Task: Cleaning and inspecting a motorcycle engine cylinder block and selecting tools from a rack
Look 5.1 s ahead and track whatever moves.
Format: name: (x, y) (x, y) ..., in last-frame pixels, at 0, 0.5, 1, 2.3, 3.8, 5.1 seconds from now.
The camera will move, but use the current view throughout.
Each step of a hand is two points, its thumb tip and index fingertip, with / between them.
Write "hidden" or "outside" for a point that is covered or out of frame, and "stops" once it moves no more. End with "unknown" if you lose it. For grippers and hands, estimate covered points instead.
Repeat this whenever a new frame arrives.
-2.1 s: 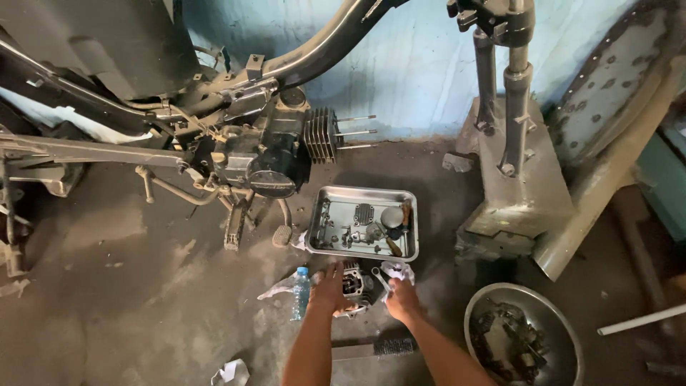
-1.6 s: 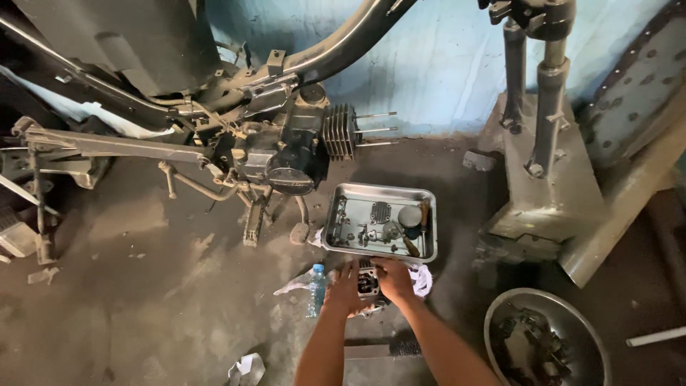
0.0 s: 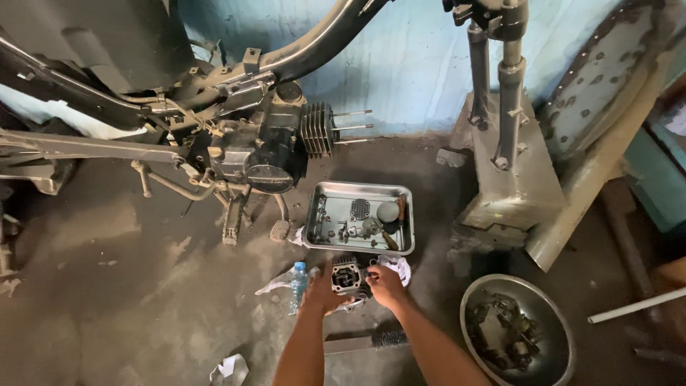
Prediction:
white cleaning rag: (398, 268) (398, 268) (398, 268) (374, 260) (367, 254) (356, 264)
left hand: (351, 300)/(329, 260) (350, 292)/(331, 269) (335, 284)/(324, 280) (327, 271)/(323, 275) (324, 276)/(323, 277) (326, 277)/(325, 276)
right hand: (367, 279)/(369, 271) (366, 279)/(368, 273) (367, 278)/(371, 273) (383, 259)/(378, 257) (370, 250)/(367, 248) (360, 264)/(358, 252)

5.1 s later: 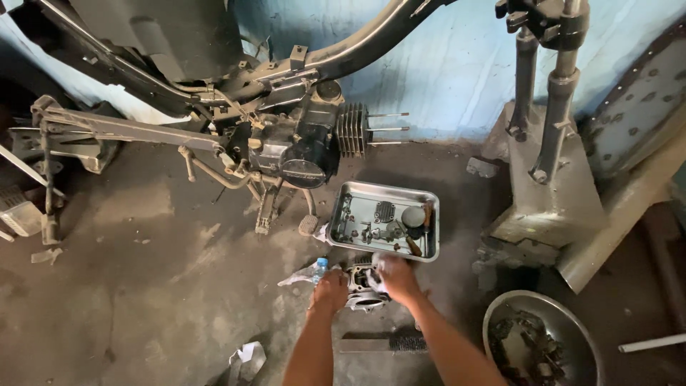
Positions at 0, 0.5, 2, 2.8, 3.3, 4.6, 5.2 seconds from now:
white cleaning rag: (377, 268) (372, 278) hidden (345, 272) (350, 282) (350, 303) (381, 280)
left hand: (343, 278)/(342, 277) (343, 279)/(343, 274) (364, 293)/(363, 286) (349, 285)/(347, 268) (348, 286)/(343, 270) (343, 278)/(337, 277) (370, 265)/(369, 263)
right hand: (380, 268)/(378, 256) (381, 294)/(371, 287) (380, 275)/(376, 270) (376, 278)/(373, 277) (379, 276)/(375, 274) (378, 277)/(375, 274) (385, 269)/(381, 272)

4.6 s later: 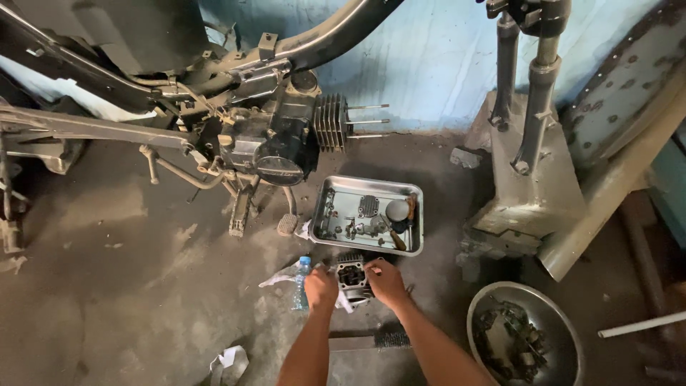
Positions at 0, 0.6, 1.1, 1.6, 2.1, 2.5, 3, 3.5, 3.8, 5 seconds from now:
metal engine cylinder head: (352, 279) (359, 285) (359, 277) (358, 279) (357, 284) (357, 288) (365, 270) (352, 283) (353, 283) (339, 274)
white cleaning rag: (341, 297) (371, 274) (368, 274) (373, 280) (384, 303) (384, 297) (383, 259) (372, 277) (368, 276) (343, 293)
left hand: (333, 272)/(327, 271) (359, 259)/(359, 257) (368, 306)/(355, 252) (360, 303)/(354, 255) (355, 310)/(350, 253) (369, 286)/(337, 255) (367, 264)/(345, 256) (351, 268)/(337, 266) (346, 263)/(340, 267) (335, 297)/(328, 262)
right hand: (368, 271)/(365, 268) (375, 263)/(371, 266) (373, 273)/(367, 269) (379, 277)/(378, 277) (389, 301)/(383, 296) (390, 294)/(390, 286) (388, 251)/(386, 243) (373, 276)/(369, 263) (372, 273)/(366, 262) (350, 286)/(342, 284)

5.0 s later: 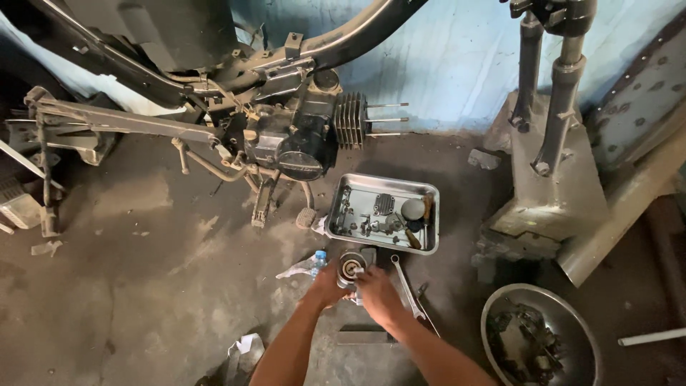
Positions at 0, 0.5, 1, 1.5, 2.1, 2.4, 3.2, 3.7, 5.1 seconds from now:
white cleaning rag: (357, 292) (356, 288) (348, 283) (353, 261) (371, 266) (382, 272) (388, 273) stops
left hand: (349, 294)/(344, 259) (349, 294)/(343, 256) (353, 291)/(345, 264) (357, 296)/(345, 264) (350, 278)/(336, 267) (349, 279)/(339, 261) (345, 272)/(339, 257) stops
right hand: (364, 285)/(356, 282) (365, 288)/(352, 281) (351, 283)/(346, 281) (350, 264)/(350, 254) (373, 263)/(370, 260) (384, 269)/(382, 264) (388, 273)/(387, 268) stops

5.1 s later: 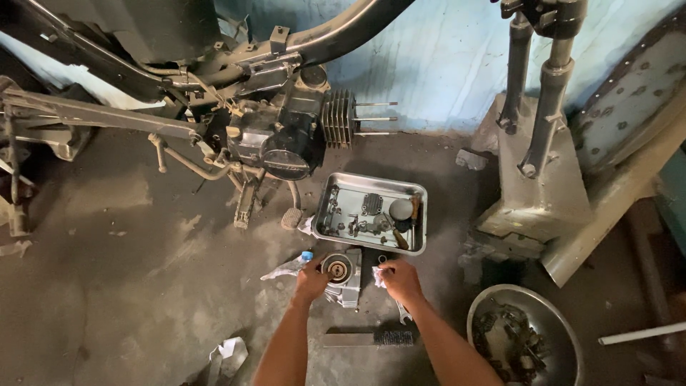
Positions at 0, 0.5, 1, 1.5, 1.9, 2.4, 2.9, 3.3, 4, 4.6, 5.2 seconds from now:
metal engine cylinder head: (342, 277) (355, 282) (354, 279) (348, 276) (339, 271) (354, 275) (360, 281) (363, 285) stops
white cleaning rag: (379, 276) (379, 257) (371, 264) (366, 307) (379, 282) (391, 277) (388, 273) (385, 266) (366, 286) (348, 298) (351, 270)
left hand: (332, 274)/(327, 258) (360, 296)/(350, 258) (354, 298)/(348, 256) (355, 296)/(343, 251) (356, 281)/(325, 252) (357, 276)/(331, 263) (341, 289)/(333, 279) (342, 286)/(334, 276) (341, 274)/(339, 265) (336, 276)/(340, 265) (340, 277)/(345, 271)
right hand: (381, 274)/(380, 269) (382, 255)/(380, 254) (375, 271)/(374, 270) (369, 307)/(373, 309) (382, 286)/(387, 289) (394, 279)/(396, 281) (395, 277)/(394, 274) (390, 268)/(391, 265) (379, 302)/(365, 286) (361, 293)/(349, 287) (364, 270)/(359, 263)

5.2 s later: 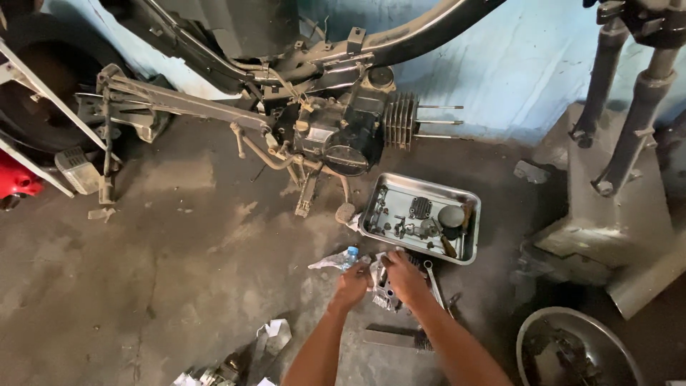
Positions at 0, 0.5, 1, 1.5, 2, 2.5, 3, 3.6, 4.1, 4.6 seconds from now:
white cleaning rag: (377, 268) (379, 253) (379, 276) (396, 281) (386, 259) (400, 260) (393, 261) (386, 275) (384, 286) (389, 272)
right hand: (389, 269)/(385, 261) (390, 267)/(391, 261) (388, 282)/(383, 274) (401, 287)/(401, 283) (387, 271)/(383, 259) (403, 273)/(404, 262) (399, 266)/(399, 265) (393, 276)/(393, 281) stops

